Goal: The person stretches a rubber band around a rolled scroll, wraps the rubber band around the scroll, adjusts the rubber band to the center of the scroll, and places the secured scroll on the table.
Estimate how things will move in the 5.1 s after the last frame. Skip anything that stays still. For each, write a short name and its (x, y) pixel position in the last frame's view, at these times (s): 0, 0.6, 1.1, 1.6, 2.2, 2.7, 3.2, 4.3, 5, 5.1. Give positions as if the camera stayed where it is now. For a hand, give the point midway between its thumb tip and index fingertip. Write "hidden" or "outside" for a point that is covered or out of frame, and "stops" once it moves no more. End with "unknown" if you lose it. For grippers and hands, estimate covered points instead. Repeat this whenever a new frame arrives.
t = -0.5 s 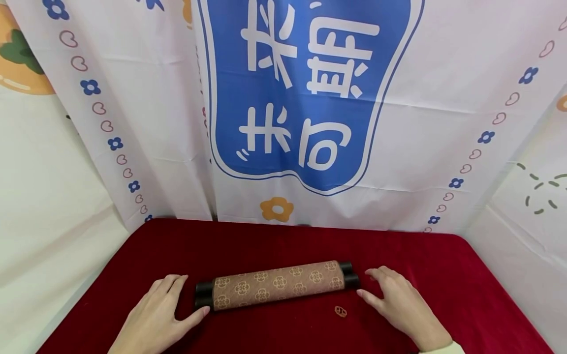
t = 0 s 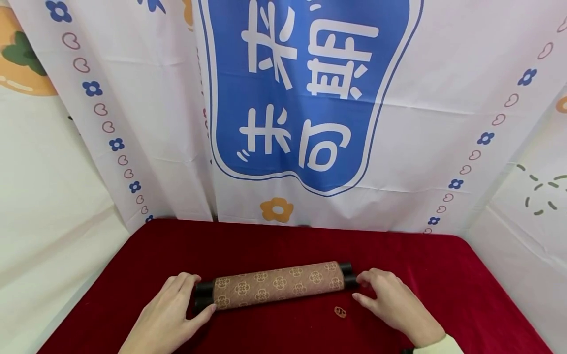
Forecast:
thin orange rubber band: (340, 312) (340, 312) (340, 312) (340, 312) (338, 312) (330, 309) (319, 304) (311, 306) (307, 296) (307, 295)
left hand: (202, 295) (229, 294) (253, 299) (268, 307) (281, 312) (288, 312) (297, 310) (293, 313) (268, 299) (267, 297)
right hand: (346, 293) (343, 299) (338, 306) (333, 309) (334, 310) (327, 305) (316, 302) (309, 306) (328, 292) (329, 291)

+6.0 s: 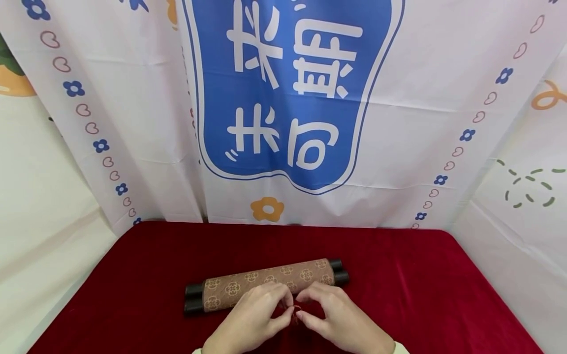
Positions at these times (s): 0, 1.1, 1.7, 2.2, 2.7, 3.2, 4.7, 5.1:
thin orange rubber band: (296, 311) (297, 299) (324, 302) (337, 299) (342, 298) (347, 299) (358, 289) (360, 284)
left hand: (283, 310) (272, 298) (271, 295) (272, 284) (263, 281) (265, 284) (270, 274) (268, 274)
right hand: (289, 308) (303, 287) (308, 284) (320, 283) (326, 282) (331, 283) (345, 275) (347, 272)

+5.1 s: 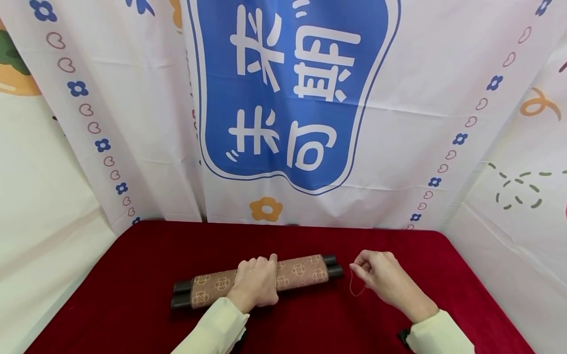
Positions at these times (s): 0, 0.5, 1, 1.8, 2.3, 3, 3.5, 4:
rolled brown patterned scroll: (260, 280) (255, 283) (256, 287) (255, 285) (254, 287) (259, 292) (263, 295) (265, 294)
thin orange rubber band: (357, 282) (353, 280) (346, 276) (335, 272) (332, 272) (338, 283) (343, 291) hidden
left hand: (267, 273) (262, 276) (262, 284) (260, 282) (261, 283) (265, 290) stops
right hand: (344, 270) (341, 267) (334, 265) (328, 272) (324, 275) (325, 271) (322, 268) (317, 273)

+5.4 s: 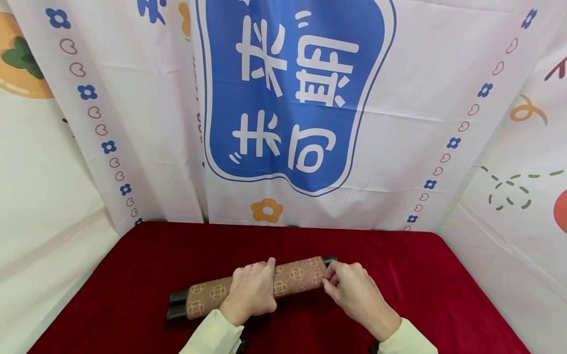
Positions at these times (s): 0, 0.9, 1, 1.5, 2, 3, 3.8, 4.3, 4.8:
rolled brown patterned scroll: (259, 286) (266, 295) (266, 295) (268, 295) (268, 297) (264, 286) (250, 279) (259, 279) (263, 279)
thin orange rubber band: hidden hidden hidden (320, 265) (319, 266) hidden (319, 283) (314, 284) (335, 276)
left hand: (266, 281) (271, 291) (271, 291) (272, 292) (295, 292) (298, 275) (291, 258) (303, 262) (310, 254)
right hand: (316, 281) (313, 271) (311, 270) (315, 255) (314, 255) (316, 276) (318, 318) (298, 316) (331, 291)

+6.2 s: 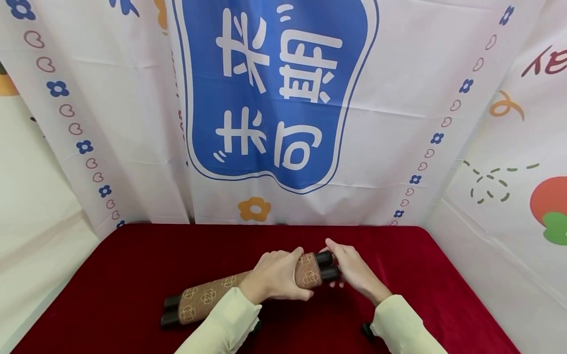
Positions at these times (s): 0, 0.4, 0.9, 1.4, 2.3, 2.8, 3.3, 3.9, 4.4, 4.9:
rolled brown patterned scroll: (252, 286) (253, 290) (253, 289) (258, 287) (264, 281) (271, 279) (272, 278) (271, 279) (269, 277) (265, 271)
right hand: (315, 249) (313, 258) (315, 256) (320, 256) (325, 255) (330, 255) stops

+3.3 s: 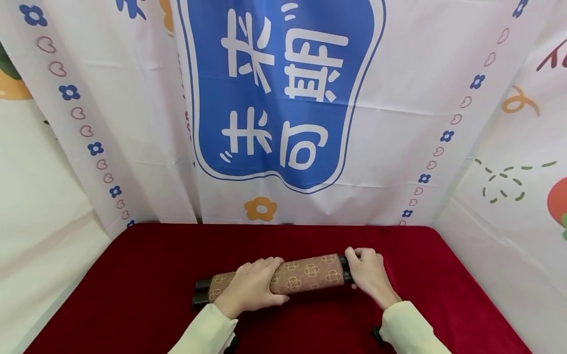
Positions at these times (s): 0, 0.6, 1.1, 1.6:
left hand: (279, 281) (274, 281) (274, 278) (271, 272)

